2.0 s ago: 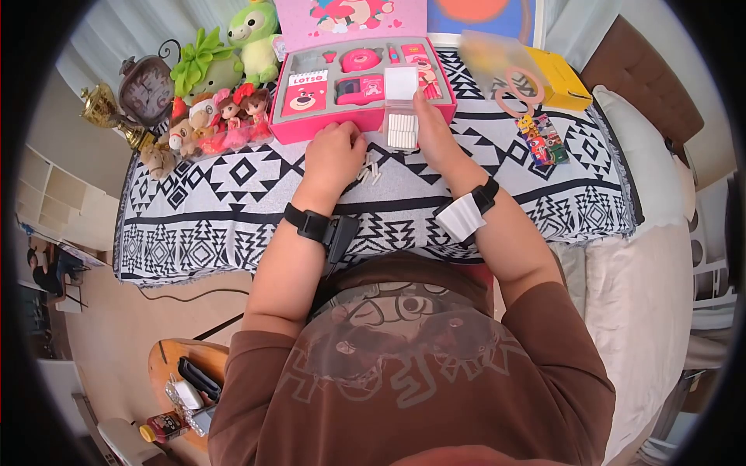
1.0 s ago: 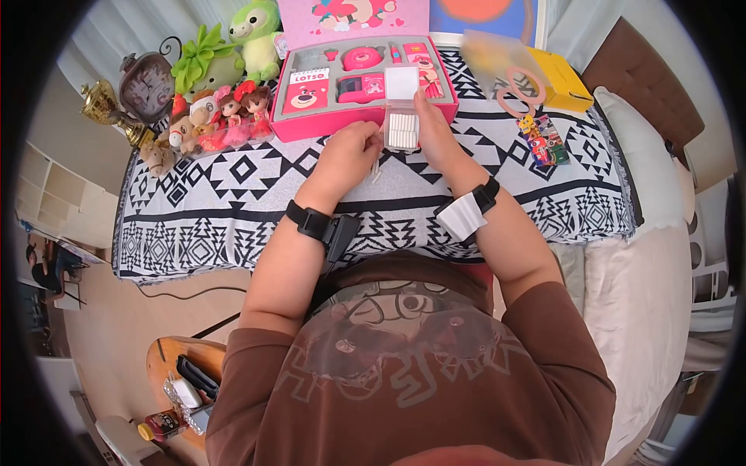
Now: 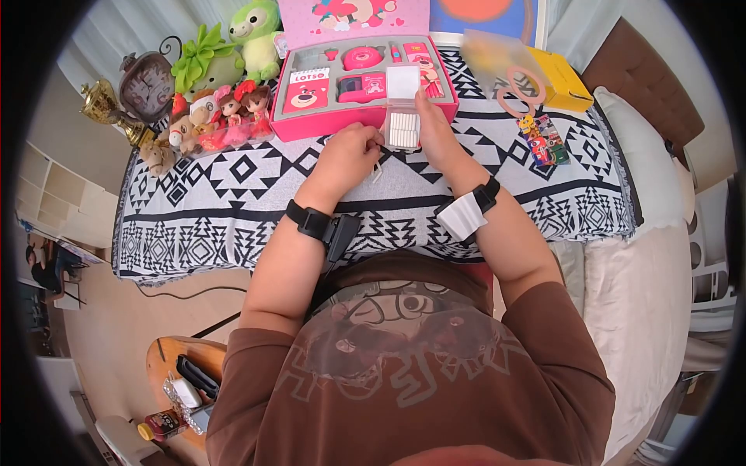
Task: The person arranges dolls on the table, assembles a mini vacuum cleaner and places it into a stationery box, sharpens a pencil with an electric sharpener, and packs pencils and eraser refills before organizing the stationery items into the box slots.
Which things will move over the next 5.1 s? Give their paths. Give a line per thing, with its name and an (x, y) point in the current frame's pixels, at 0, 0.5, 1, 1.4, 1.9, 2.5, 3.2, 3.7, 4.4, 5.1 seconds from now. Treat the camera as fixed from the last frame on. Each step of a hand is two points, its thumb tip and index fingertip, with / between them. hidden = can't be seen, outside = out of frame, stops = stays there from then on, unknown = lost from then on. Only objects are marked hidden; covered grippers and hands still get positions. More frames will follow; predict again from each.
clear plastic eraser refill case with white lid: (403, 116) (403, 116) (391, 129) (390, 125) (390, 125) (391, 126) (391, 124) (391, 126) (394, 126) (410, 111)
left hand: (378, 152)/(374, 145) (370, 127)/(373, 120) (381, 125)/(380, 118) (395, 139)/(394, 132) (393, 139)/(395, 132) (399, 141)/(398, 129) (400, 146)/(399, 134) (398, 147)/(399, 129) (396, 140)/(396, 122) (383, 157)/(374, 148)
right hand: (422, 88)/(387, 108) (421, 88)/(387, 103) (404, 97)/(374, 112) (396, 101)/(371, 117) (395, 102)/(370, 119) (401, 98)/(373, 117) (402, 97)/(374, 115) (399, 98)/(370, 122) (404, 95)/(373, 115) (433, 82)/(398, 96)

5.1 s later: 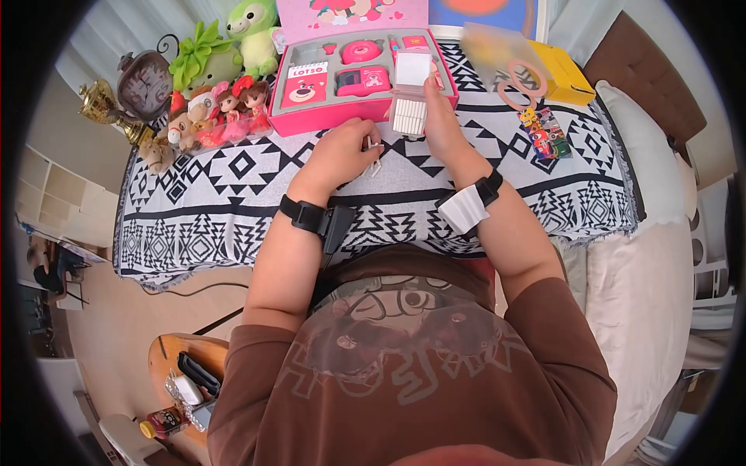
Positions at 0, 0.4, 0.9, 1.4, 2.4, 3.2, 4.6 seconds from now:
white eraser refill stick: (373, 143) (379, 127) (383, 127) (387, 127) (378, 122) (380, 128) (385, 121)
left hand: (383, 151)/(373, 142) (379, 133)/(374, 130) (375, 118)/(368, 118) (385, 129)/(381, 123) (370, 125)/(369, 116) (373, 131)/(369, 131) (382, 125)/(381, 118)

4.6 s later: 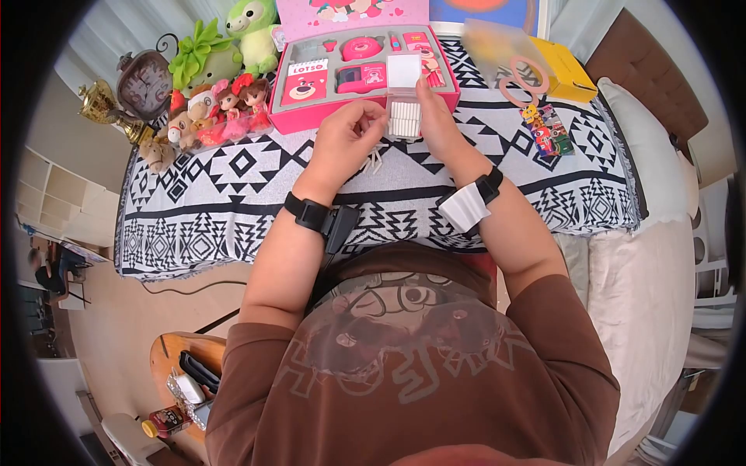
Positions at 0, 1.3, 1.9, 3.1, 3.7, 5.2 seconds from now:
left hand: (383, 122)/(382, 115) (390, 129)/(385, 113) (380, 145)/(379, 139) (391, 130)/(391, 123) (394, 134)/(395, 122) (379, 150)/(379, 138)

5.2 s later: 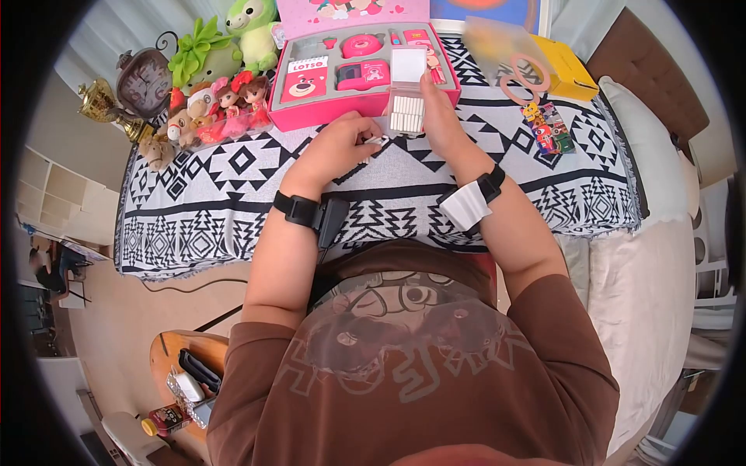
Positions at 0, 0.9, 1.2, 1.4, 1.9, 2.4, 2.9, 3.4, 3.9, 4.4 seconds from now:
white eraser refill stick: (374, 141) (381, 112) (394, 123) (394, 124) (394, 125) hidden hidden hidden hidden hidden
white eraser refill stick: hidden hidden hidden hidden hidden hidden hidden (378, 144) (385, 134) (393, 123)
left hand: (378, 148)/(378, 135) (379, 116)/(378, 108) (392, 130)/(391, 124) (394, 131)/(393, 126) (394, 133)/(395, 124) (376, 119)/(371, 110) (386, 146)/(385, 137) (386, 149)/(386, 141) (375, 115)/(374, 110) (392, 129)/(390, 121)
right hand: (427, 72)/(393, 81) (419, 74)/(385, 89) (414, 76)/(383, 93) (413, 77)/(382, 95) (411, 78)/(382, 99) (424, 73)/(389, 91) (431, 70)/(393, 84) (432, 70)/(394, 87) (425, 71)/(389, 87) (414, 76)/(384, 92)

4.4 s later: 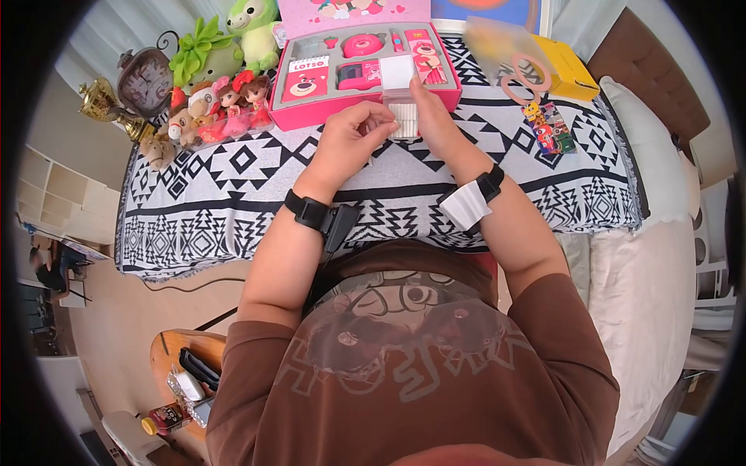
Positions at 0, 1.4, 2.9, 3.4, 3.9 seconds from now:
white eraser refill stick: hidden hidden (376, 131) (378, 120) (383, 103)
left hand: (393, 128)/(391, 121) (397, 135)/(395, 123) (378, 135)/(372, 127) (374, 126)/(370, 124) (379, 111)/(381, 108)

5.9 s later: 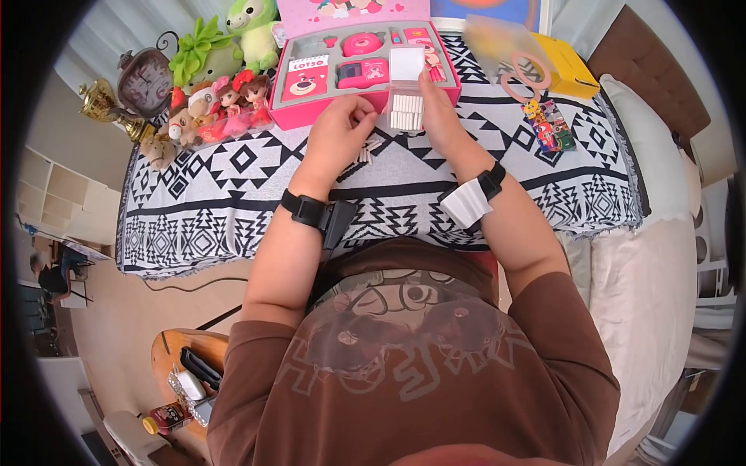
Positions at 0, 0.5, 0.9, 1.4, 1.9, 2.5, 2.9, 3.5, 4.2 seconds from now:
clear plastic eraser refill case with white lid: (406, 98) (406, 99) (405, 99) (403, 101) (398, 107) (394, 112) (394, 111) (395, 109) (412, 93)
white eraser refill stick: hidden hidden (381, 129) (387, 124) (394, 118) (399, 125) (398, 127) hidden hidden
left hand: (374, 118)/(370, 113) (384, 144)/(374, 139) (379, 132)/(373, 133) (372, 108)/(373, 105) (391, 121)/(391, 114) (399, 132)/(397, 127) (400, 134)/(400, 127) (397, 128)/(397, 117) (388, 140)/(381, 131)
right hand: (423, 70)/(389, 86) (425, 69)/(390, 81) (424, 70)/(388, 87) (419, 72)/(385, 87) (410, 76)/(380, 93) (403, 80)/(377, 99) (403, 82)/(378, 97) (407, 78)/(379, 98) (437, 65)/(398, 78)

